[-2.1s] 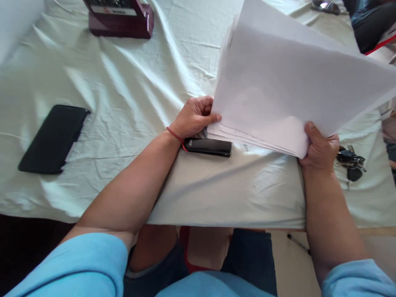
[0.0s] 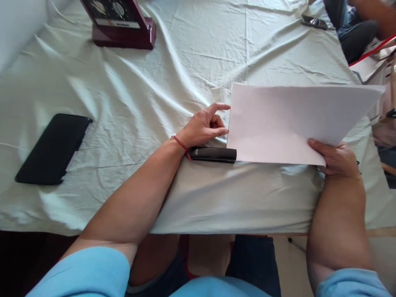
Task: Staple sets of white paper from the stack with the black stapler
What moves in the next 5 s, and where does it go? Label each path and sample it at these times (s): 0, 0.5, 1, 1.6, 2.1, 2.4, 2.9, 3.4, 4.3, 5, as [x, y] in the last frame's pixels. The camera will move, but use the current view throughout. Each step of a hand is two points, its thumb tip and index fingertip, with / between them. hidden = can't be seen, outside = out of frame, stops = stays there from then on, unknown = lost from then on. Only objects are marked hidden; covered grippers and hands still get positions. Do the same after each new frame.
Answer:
stack of white paper: [292, 123] [289, 128] [287, 127] [293, 112] [300, 122] [270, 98] [265, 106] [278, 98] [278, 94] [279, 88]
left hand: [228, 134]/[231, 112] [225, 155]/[226, 150] [227, 154]/[223, 150] [220, 107]/[217, 117] [221, 112]/[217, 115] [212, 96]/[214, 111] [224, 115]/[208, 123] [226, 120]/[214, 120] [228, 125]/[217, 115] [225, 106]/[210, 120]
right hand: [302, 142]/[314, 138] [304, 144]/[312, 139] [301, 143]/[311, 138] [309, 133]/[322, 133] [318, 141]/[329, 139] [292, 121]/[300, 118] [293, 123]/[296, 123] [296, 122]/[302, 122] [298, 122]/[304, 122] [300, 121]/[305, 123]

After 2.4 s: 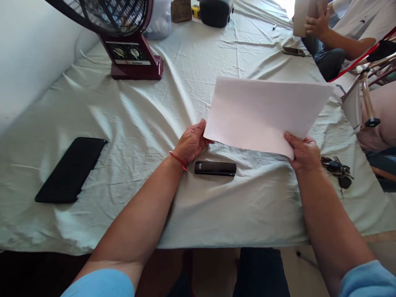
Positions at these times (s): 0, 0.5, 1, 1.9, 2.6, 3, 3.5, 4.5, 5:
stack of white paper: [262, 116] [259, 122] [269, 115] [268, 111] [269, 107] [271, 103] [271, 105] [268, 110] [268, 106]
left hand: [213, 117]/[214, 128] [224, 131]/[209, 139] [225, 136]/[215, 136] [227, 140]/[217, 131] [224, 124]/[211, 136] [226, 130]/[215, 137] [220, 123]/[212, 129] [221, 127]/[219, 127] [224, 126]/[222, 133]
right hand: [283, 133]/[291, 130] [284, 135]/[288, 135] [287, 133]/[293, 133] [289, 133]/[295, 133] [291, 133]/[296, 134] [293, 132]/[299, 134] [292, 133]/[298, 135] [288, 140]/[300, 135] [284, 143]/[299, 133]

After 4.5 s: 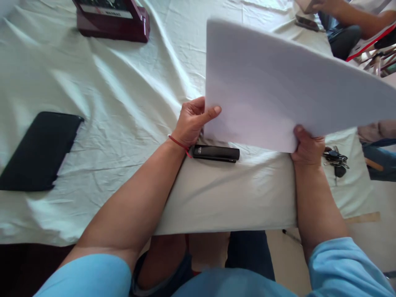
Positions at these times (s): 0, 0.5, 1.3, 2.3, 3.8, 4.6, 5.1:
stack of white paper: [278, 91] [278, 87] [280, 84] [272, 93] [277, 91] [272, 98] [272, 97]
black stapler: [216, 153] [216, 153] [216, 153] [207, 146] [193, 122] [194, 123] [196, 124]
left hand: [224, 108]/[220, 108] [229, 106]/[223, 116] [228, 112]/[218, 115] [201, 149]/[209, 139] [184, 123]/[191, 116] [198, 117]/[198, 114] [202, 122]/[200, 119]
right hand: [293, 128]/[305, 123] [287, 131]/[304, 121] [297, 121]/[304, 121] [294, 120]/[299, 119] [295, 120]/[302, 119] [291, 121]/[298, 119] [290, 121]/[299, 120]

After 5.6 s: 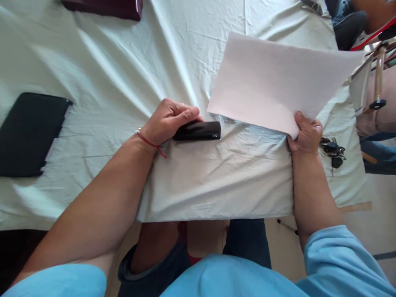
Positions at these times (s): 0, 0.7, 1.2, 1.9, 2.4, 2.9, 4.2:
stack of white paper: [276, 83] [281, 72] [264, 84] [270, 72] [269, 69] [274, 66] [270, 65]
black stapler: [197, 130] [202, 143] stops
left hand: [203, 104]/[201, 121] [214, 133]/[201, 117] [202, 108]/[194, 113] [206, 118]/[193, 118] [206, 109]/[192, 113] unknown
right hand: [296, 111]/[302, 112] [299, 110]/[305, 109] [287, 115]/[297, 111] [286, 116]/[300, 111] [285, 116]/[300, 109] [287, 115]/[298, 112] [282, 119]/[295, 114]

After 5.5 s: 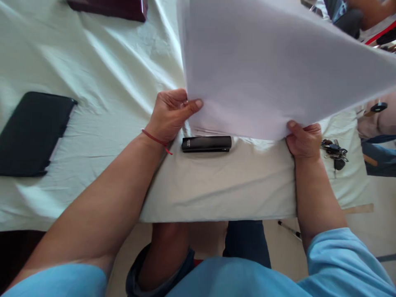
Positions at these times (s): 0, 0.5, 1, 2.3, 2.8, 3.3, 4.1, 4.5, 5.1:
stack of white paper: [269, 66] [237, 124] [265, 88] [275, 68] [286, 84] [282, 82] [280, 112] [278, 112] [282, 109]
right hand: [286, 123]/[301, 111] [289, 122]/[286, 120] [297, 114]/[296, 112] [310, 121]/[307, 111] [295, 121]/[304, 114] [293, 121]/[306, 116] [293, 130]/[303, 123] stops

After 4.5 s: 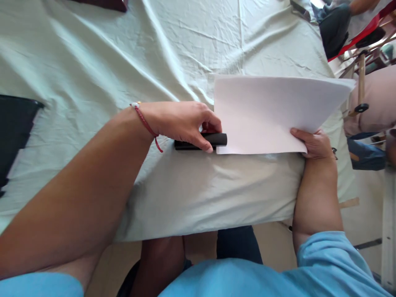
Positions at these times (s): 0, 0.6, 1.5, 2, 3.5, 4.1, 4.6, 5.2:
stack of white paper: [272, 113] [276, 109] [281, 81] [268, 90] [273, 75] stops
left hand: [211, 149]/[213, 144] [217, 143]/[206, 127] [218, 104]/[211, 94] [212, 98]/[198, 107] [212, 99]/[200, 102] [225, 82]/[198, 104] [216, 84]/[198, 101] [211, 89]/[203, 73]
right hand: [287, 132]/[295, 124] [287, 130]/[296, 124] [295, 118]/[304, 114] [291, 117]/[300, 116] [293, 118]/[301, 117] [295, 117]/[304, 117] stops

